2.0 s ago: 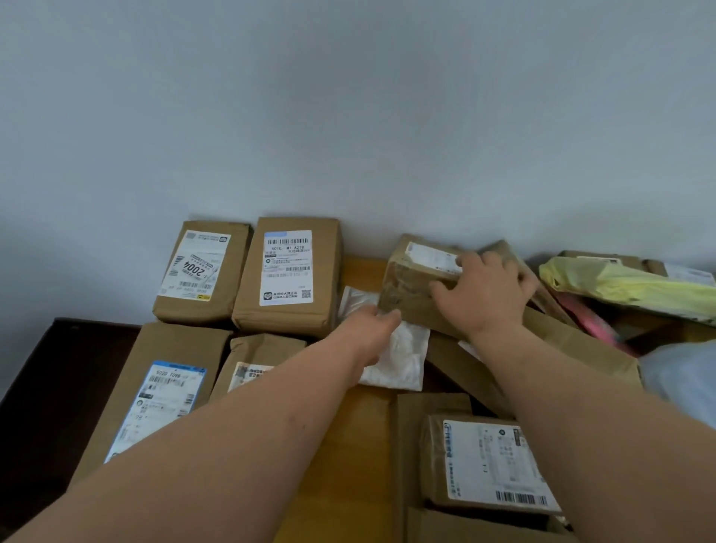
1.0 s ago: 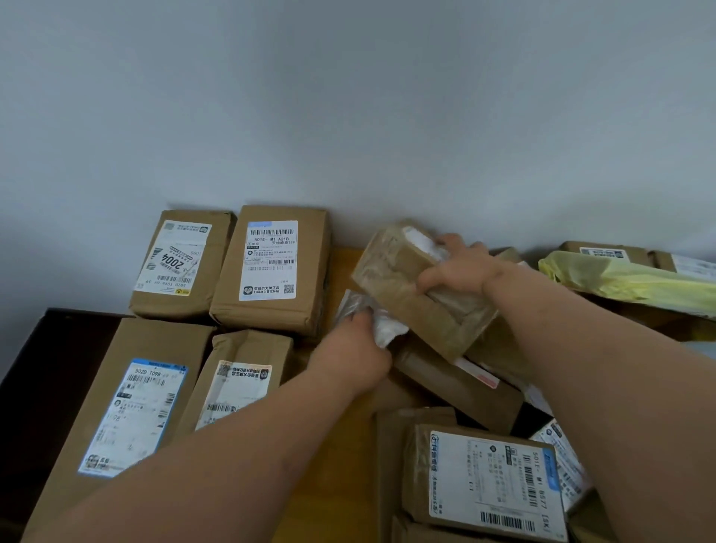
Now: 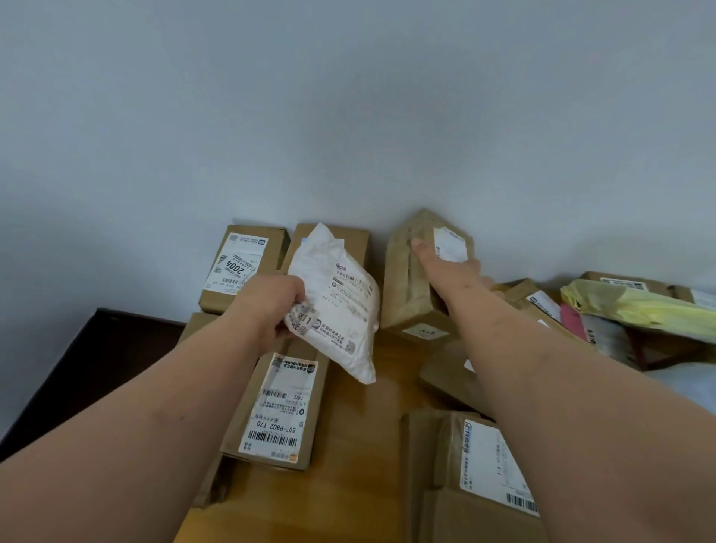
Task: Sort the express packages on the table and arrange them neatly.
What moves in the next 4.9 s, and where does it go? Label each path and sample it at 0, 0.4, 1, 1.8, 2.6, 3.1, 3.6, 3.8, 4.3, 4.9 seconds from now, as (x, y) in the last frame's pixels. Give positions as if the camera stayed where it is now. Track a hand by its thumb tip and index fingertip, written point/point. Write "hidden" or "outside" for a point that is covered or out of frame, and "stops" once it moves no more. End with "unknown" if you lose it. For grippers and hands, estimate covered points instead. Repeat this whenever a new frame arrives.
taped cardboard box with torn-corner label: (425, 278) (399, 291) (395, 283) stops
white plastic mailer: (333, 300) (316, 301) (367, 307) (495, 313) (478, 320) stops
HYNAUT cardboard box: (481, 518) (481, 518) (481, 518) (481, 518) outside (480, 515) (298, 516) outside outside outside
left hand: (297, 303)/(299, 296) (277, 292)/(278, 285) (322, 314)/(328, 299) (491, 369)/(442, 350) outside/(422, 511) (428, 525)/(403, 530) outside/(205, 537) outside outside outside
right hand: (413, 236)/(466, 263) (391, 308)/(424, 290) (433, 267)/(418, 290) (552, 292)/(569, 279) (589, 470)/(602, 487) (578, 511)/(592, 521) outside/(379, 494) outside outside outside

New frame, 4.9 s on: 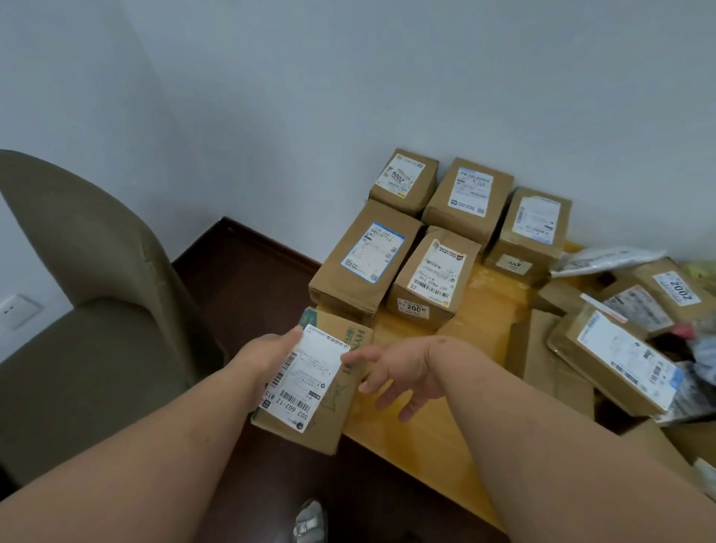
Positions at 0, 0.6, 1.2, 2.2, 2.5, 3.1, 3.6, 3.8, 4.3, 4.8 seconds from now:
HYNAUT cardboard box: (313, 378) (333, 362) (318, 348) stops
small box with blue-marked label: (618, 358) (618, 358) (608, 336) (607, 310) (588, 316) (584, 303) (558, 298) (549, 292) (466, 367) (416, 367)
long box with split label: (548, 364) (548, 364) (548, 364) (521, 348) (504, 346) (510, 315) (500, 300) stops
left hand: (299, 331)/(299, 353) (363, 290)/(349, 277) (525, 369)/(502, 357) (517, 326)/(492, 350) (472, 328)/(458, 330) (498, 345)/(483, 311) (509, 302)/(502, 297) (535, 285)/(520, 280) (448, 330)/(433, 320) (437, 358)/(421, 320)
right hand: (363, 392)/(340, 356) (486, 321)/(480, 317) (597, 350)/(645, 323) (615, 300)/(567, 312) (598, 307)/(548, 321) (572, 299)/(555, 315) (544, 299)/(550, 314) (524, 319)/(550, 289) (474, 368)/(472, 369) (479, 357)/(478, 356)

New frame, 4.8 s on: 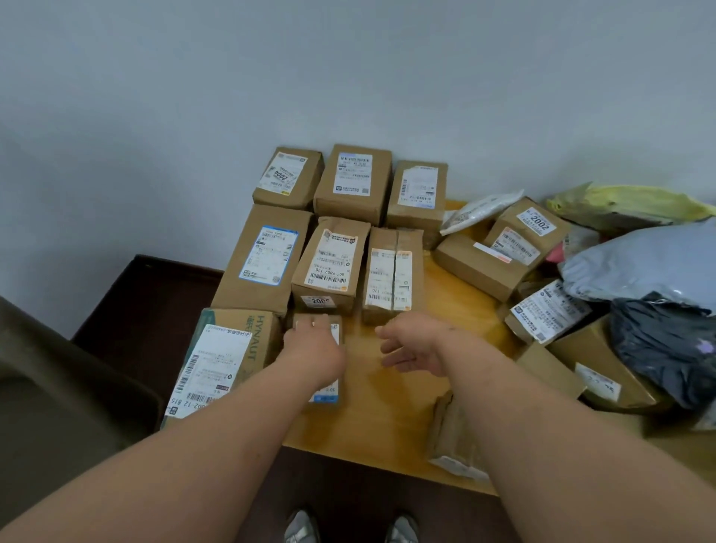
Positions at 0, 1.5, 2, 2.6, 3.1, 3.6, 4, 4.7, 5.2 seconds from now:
white plastic mailer: (481, 212) (481, 212) (481, 212) (481, 212) (481, 212) (481, 212) (481, 212) (487, 197) (496, 158)
small worn box with white label: (456, 439) (374, 357) (348, 345) (338, 340) (338, 340) (338, 340) (338, 340) hidden hidden
small box with red-cornered label: (548, 375) (548, 375) (548, 375) (495, 385) (464, 367) (406, 365) (390, 374) stops
small box with 2002 sticker: (525, 233) (525, 233) (525, 233) (525, 233) (525, 233) (525, 233) (525, 233) (523, 223) (532, 205)
left hand: (338, 343)/(321, 311) (376, 343)/(363, 357) (424, 320)/(414, 313) unknown
right hand: (375, 331)/(381, 330) (401, 371)/(396, 362) (494, 322)/(490, 319) (510, 369)/(510, 350) (461, 337)/(474, 324) (443, 344)/(442, 325) (520, 265)/(523, 251) (528, 229)/(553, 206) (547, 184)/(567, 179)

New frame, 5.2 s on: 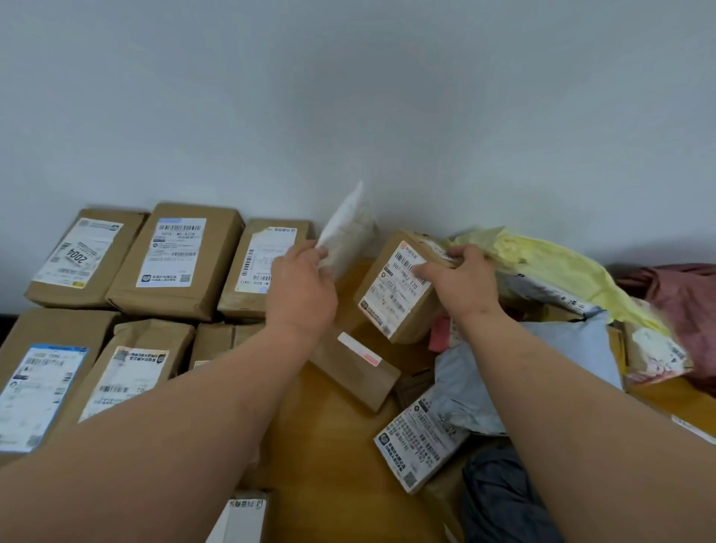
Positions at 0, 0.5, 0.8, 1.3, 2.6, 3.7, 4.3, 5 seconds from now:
white plastic mailer: (347, 232) (318, 208) (332, 209) (387, 242) (531, 269) stops
small box with 2002 sticker: (403, 287) (346, 282) (336, 280) (332, 276) stops
slim box with wraparound label: (356, 367) (356, 367) (356, 367) (356, 367) (341, 377) (302, 392) (272, 397) (286, 409)
pale blue-grey plastic mailer: (526, 369) (526, 369) (526, 369) (526, 369) (526, 369) (526, 369) (526, 369) (555, 353)
left hand: (321, 261)/(323, 244) (274, 247)/(283, 223) (288, 253)/(301, 230) (340, 324)/(359, 287) (322, 393)/(348, 335) (277, 359)/(286, 334) (273, 380)/(281, 352) (389, 412)/(382, 374)
right hand: (414, 265)/(443, 250) (372, 281)/(402, 242) (366, 263)/(381, 247) (401, 249)/(403, 240) (355, 408)/(365, 381) (308, 392)/(323, 379) (324, 374)/(325, 359) (485, 371)/(474, 343)

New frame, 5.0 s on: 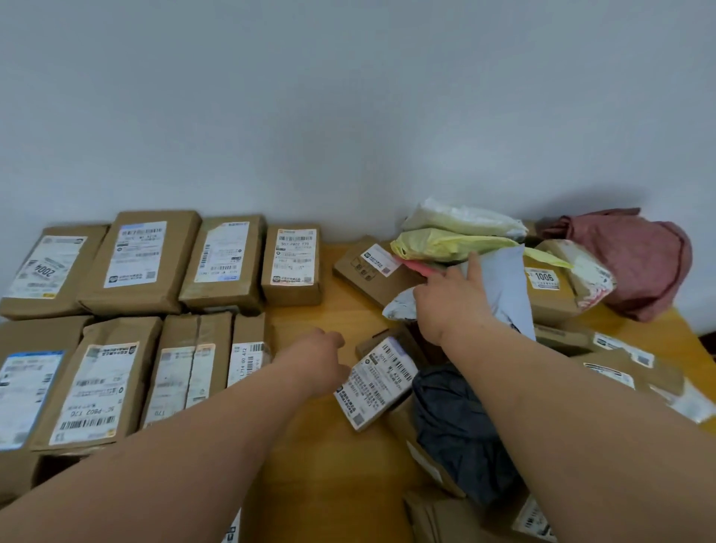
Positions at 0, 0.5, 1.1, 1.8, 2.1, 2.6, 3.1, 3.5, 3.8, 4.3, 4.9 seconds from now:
pale blue-grey plastic mailer: (487, 293) (462, 305) (474, 297) stops
black plastic mailer: (461, 431) (461, 431) (471, 407) (517, 356) (513, 375) (528, 359) stops
cardboard box with 70 sticker: (531, 517) (531, 517) (531, 517) (539, 504) (524, 475) (529, 437) (448, 370) (305, 347) (291, 333) (290, 344) (291, 338)
small box covered by a label with lilac tab: (377, 381) (373, 393) (374, 395) (374, 395) (374, 395) (374, 395) (374, 395) (374, 395) (374, 395) (374, 395) (364, 394)
left hand: (350, 364)/(343, 335) (389, 354)/(380, 342) (437, 395)/(408, 383) outside/(575, 439) (635, 514)/(554, 433) (549, 419)/(540, 408) (551, 394)/(514, 379) (310, 313)/(310, 345) (272, 316)/(259, 314) (267, 334)/(260, 308) (296, 346)/(293, 323)
right hand: (427, 315)/(418, 295) (427, 274)/(425, 278) (496, 449)/(470, 351) (551, 360)/(552, 288) (576, 348)/(584, 354) (583, 436)/(562, 406) (482, 312)/(456, 327) (330, 337)/(331, 325) (312, 326)/(310, 320) (323, 339)/(321, 317) (399, 385)/(369, 355)

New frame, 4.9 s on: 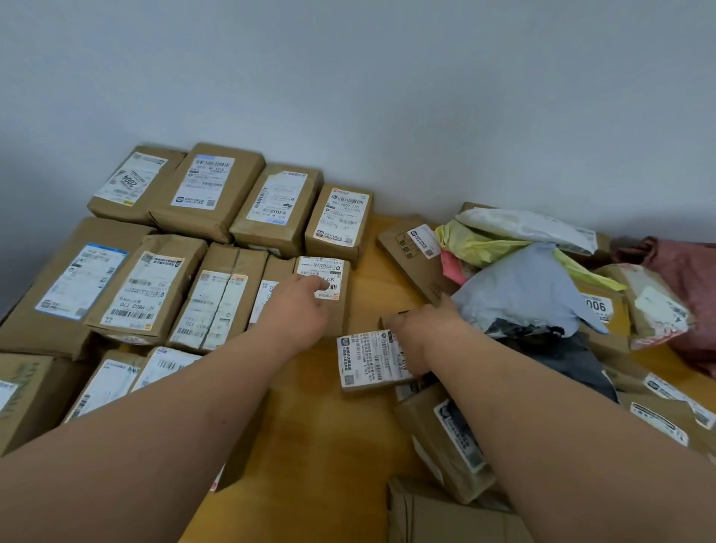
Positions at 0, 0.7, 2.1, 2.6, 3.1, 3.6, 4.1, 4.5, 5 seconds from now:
white plastic mailer: (526, 227) (526, 227) (526, 227) (526, 227) (526, 227) (526, 227) (526, 227) (549, 228) (590, 235)
cardboard box with 70 sticker: (320, 291) (324, 305) stops
small box covered by a label with lilac tab: (375, 359) (310, 389) (296, 400) stops
larger oblong cardboard box with white label: (445, 439) (445, 439) (445, 423) (437, 388) (378, 341) (333, 309) (355, 225) (365, 212) (389, 205)
yellow plastic mailer: (487, 246) (487, 246) (487, 246) (487, 246) (487, 246) (487, 246) (489, 261) (532, 263) (505, 232)
pink mailer: (453, 266) (453, 266) (453, 266) (453, 266) (453, 266) (453, 266) (444, 259) (447, 272) (479, 273)
left hand: (321, 297)/(324, 275) (235, 344)/(231, 321) (391, 403)/(377, 369) (375, 377)/(359, 354) (341, 309)/(342, 320) (353, 299)/(295, 267) (370, 202)/(309, 179) (380, 187)/(325, 173) (420, 174)/(355, 167)
right hand: (413, 363)/(391, 327) (328, 393)/(333, 350) (501, 473)/(417, 360) (464, 448)/(404, 336) (375, 319)/(422, 256) (393, 272)/(390, 260) (420, 289)/(426, 291) (451, 266)/(445, 212) (488, 236)/(481, 208)

